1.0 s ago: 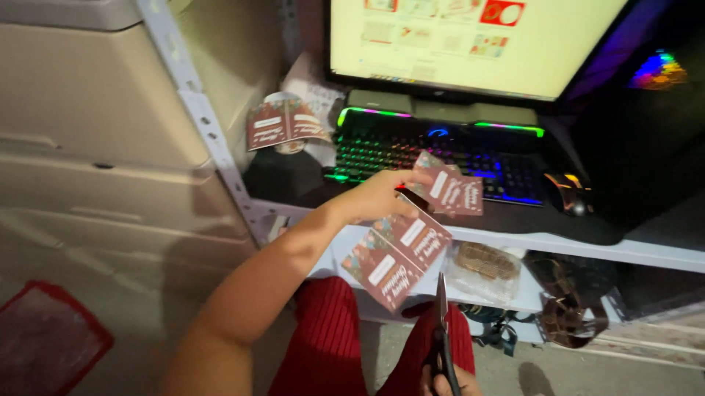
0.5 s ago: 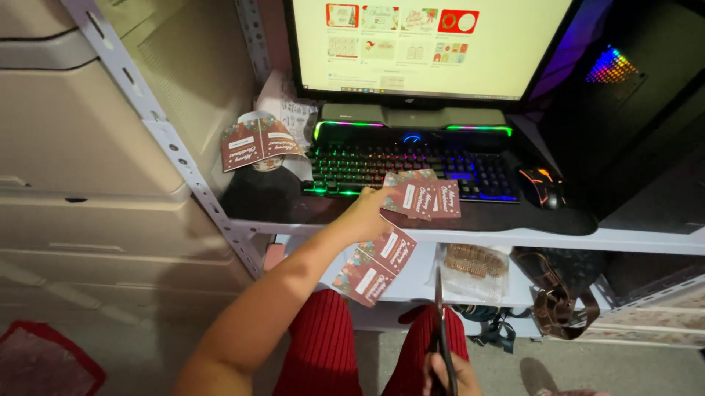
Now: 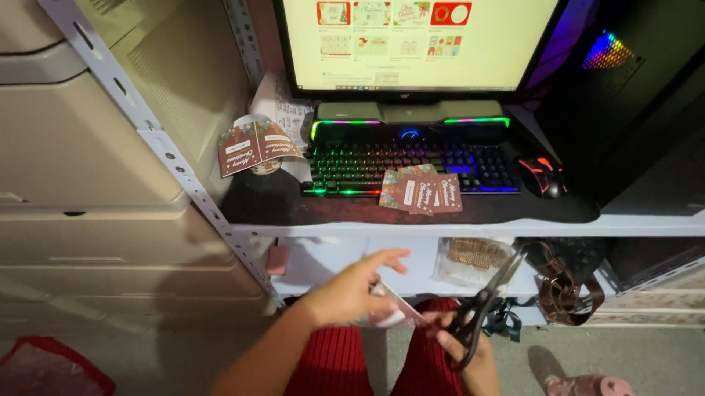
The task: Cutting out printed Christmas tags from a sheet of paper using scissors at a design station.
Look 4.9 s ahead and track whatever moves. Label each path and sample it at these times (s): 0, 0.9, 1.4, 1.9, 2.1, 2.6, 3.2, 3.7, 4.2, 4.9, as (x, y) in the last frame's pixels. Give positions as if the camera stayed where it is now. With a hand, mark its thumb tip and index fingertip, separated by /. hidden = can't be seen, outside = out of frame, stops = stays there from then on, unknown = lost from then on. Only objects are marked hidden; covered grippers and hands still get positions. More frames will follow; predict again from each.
black-handled scissors: (480, 308) (445, 332) (426, 369) (422, 363) stops
sheet of two Christmas tags: (394, 306) (337, 320) (316, 317) (319, 319) (318, 319) (317, 319) (319, 319) stops
left hand: (391, 309)/(410, 255) (337, 327)/(363, 287) (316, 322)/(351, 287) (321, 324)/(356, 291) (319, 322)/(355, 290) (323, 328)/(356, 292) (320, 324)/(356, 291) (324, 327)/(358, 292) stops
right hand: (437, 332)/(441, 325) (444, 376)/(426, 353) outside outside outside outside outside outside outside outside

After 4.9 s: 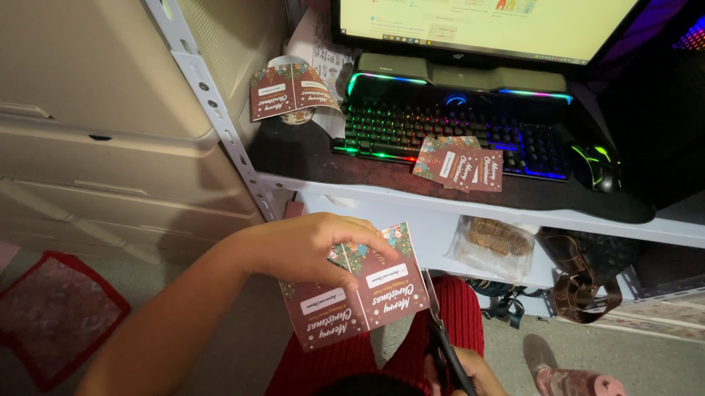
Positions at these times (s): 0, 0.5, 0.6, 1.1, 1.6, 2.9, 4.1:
sheet of two Christmas tags: (355, 285) (354, 286) (354, 286) (354, 285) (352, 284) (360, 299) (365, 307)
left hand: (360, 293)/(396, 260) (361, 295)/(396, 260) (360, 292)/(397, 261) (352, 286)/(395, 261) (359, 296)/(394, 264) (361, 303)/(403, 277) (365, 315)/(407, 289)
right hand: (449, 383)/(434, 387) (454, 385)/(435, 384) (452, 380)/(434, 386) (445, 380)/(427, 372) (436, 360)/(422, 357) (437, 372)/(417, 369) (436, 371)/(423, 389)

